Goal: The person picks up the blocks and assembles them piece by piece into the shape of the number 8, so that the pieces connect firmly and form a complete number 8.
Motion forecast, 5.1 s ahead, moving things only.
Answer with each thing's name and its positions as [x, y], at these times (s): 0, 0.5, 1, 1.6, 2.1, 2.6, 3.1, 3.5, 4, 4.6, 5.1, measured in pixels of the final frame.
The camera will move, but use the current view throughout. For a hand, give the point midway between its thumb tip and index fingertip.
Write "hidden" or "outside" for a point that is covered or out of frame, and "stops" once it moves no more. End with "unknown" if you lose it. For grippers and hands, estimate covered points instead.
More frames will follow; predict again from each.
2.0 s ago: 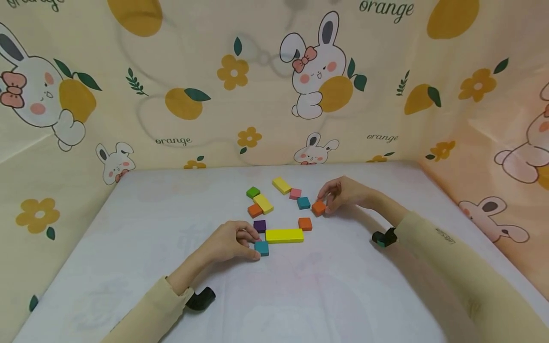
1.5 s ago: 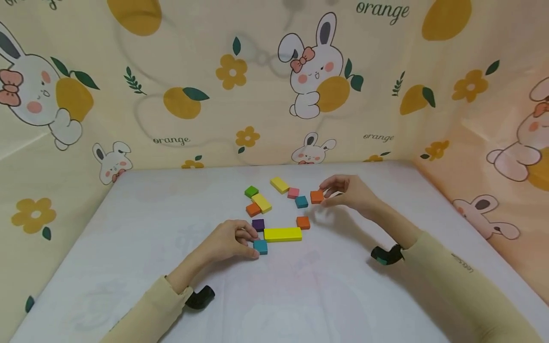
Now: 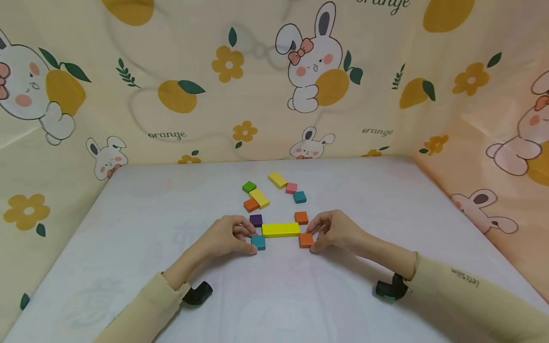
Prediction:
left hand: [261, 241] [261, 241] [261, 241] [261, 241] [262, 241] [262, 241] [262, 241] [262, 240] [253, 225] [248, 202] [252, 202]

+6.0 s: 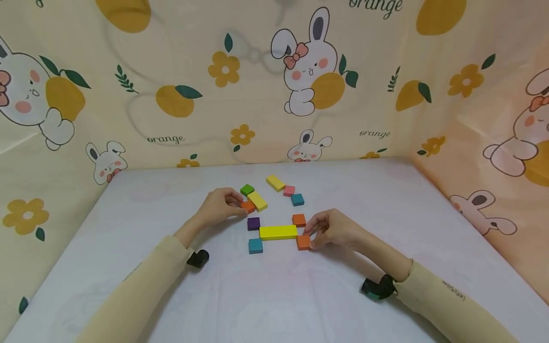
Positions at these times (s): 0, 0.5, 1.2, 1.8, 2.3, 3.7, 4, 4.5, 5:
orange square block: [248, 207] [244, 214] [252, 258] [255, 264] [261, 262] stops
left hand: [250, 206] [246, 214] [254, 260] [257, 265] [263, 263] [260, 245] [257, 235] [256, 243] [258, 246]

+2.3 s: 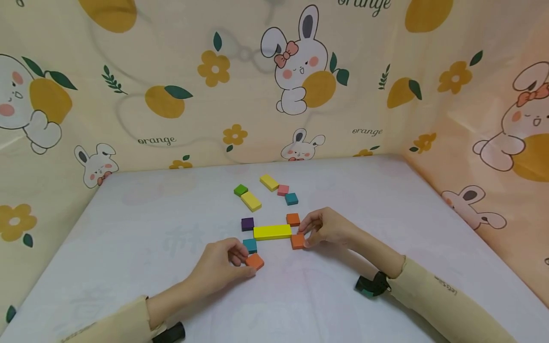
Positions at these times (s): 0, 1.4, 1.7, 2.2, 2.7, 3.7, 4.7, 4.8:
left hand: [256, 264] [253, 245] [250, 235] [249, 244] stops
right hand: [307, 237] [307, 237] [307, 237] [307, 238] [306, 237] [307, 238] [309, 227] [310, 226]

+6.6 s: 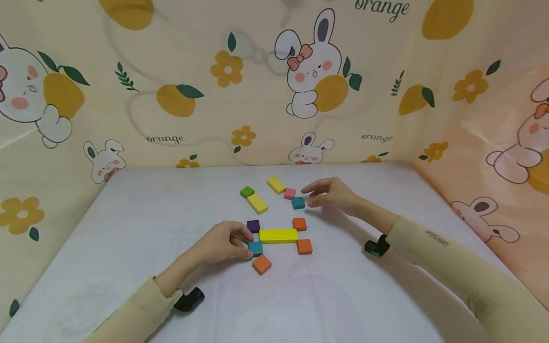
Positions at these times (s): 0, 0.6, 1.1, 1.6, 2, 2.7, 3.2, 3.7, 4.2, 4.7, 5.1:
teal square block: [298, 203] [298, 203] [298, 203] [298, 203] [299, 203] [318, 188] [313, 221] [313, 246] [308, 264] stops
right hand: [311, 197] [309, 199] [306, 201] [306, 202] [307, 202] [324, 190] [321, 222] [321, 247] [317, 264] stops

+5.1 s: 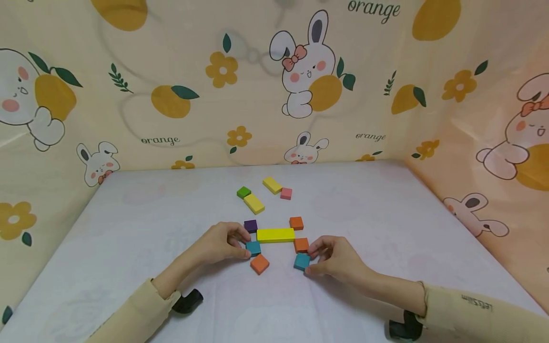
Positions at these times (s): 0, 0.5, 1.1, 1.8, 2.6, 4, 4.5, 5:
right hand: [312, 261] [310, 261] [309, 260] [315, 227] [300, 198] [281, 184] stops

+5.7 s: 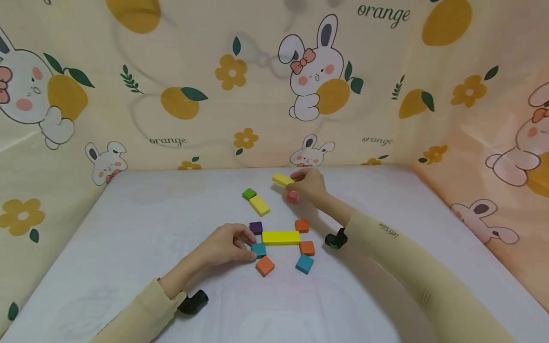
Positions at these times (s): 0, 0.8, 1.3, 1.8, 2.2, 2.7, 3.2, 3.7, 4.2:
pale yellow rectangular block: [284, 181] [293, 238] [287, 267] [287, 273] stops
left hand: [261, 249] [261, 248] [260, 248] [260, 248] [261, 248] [260, 246] [265, 264] [270, 267] [269, 269]
right hand: [293, 184] [305, 238] [300, 266] [299, 273] stops

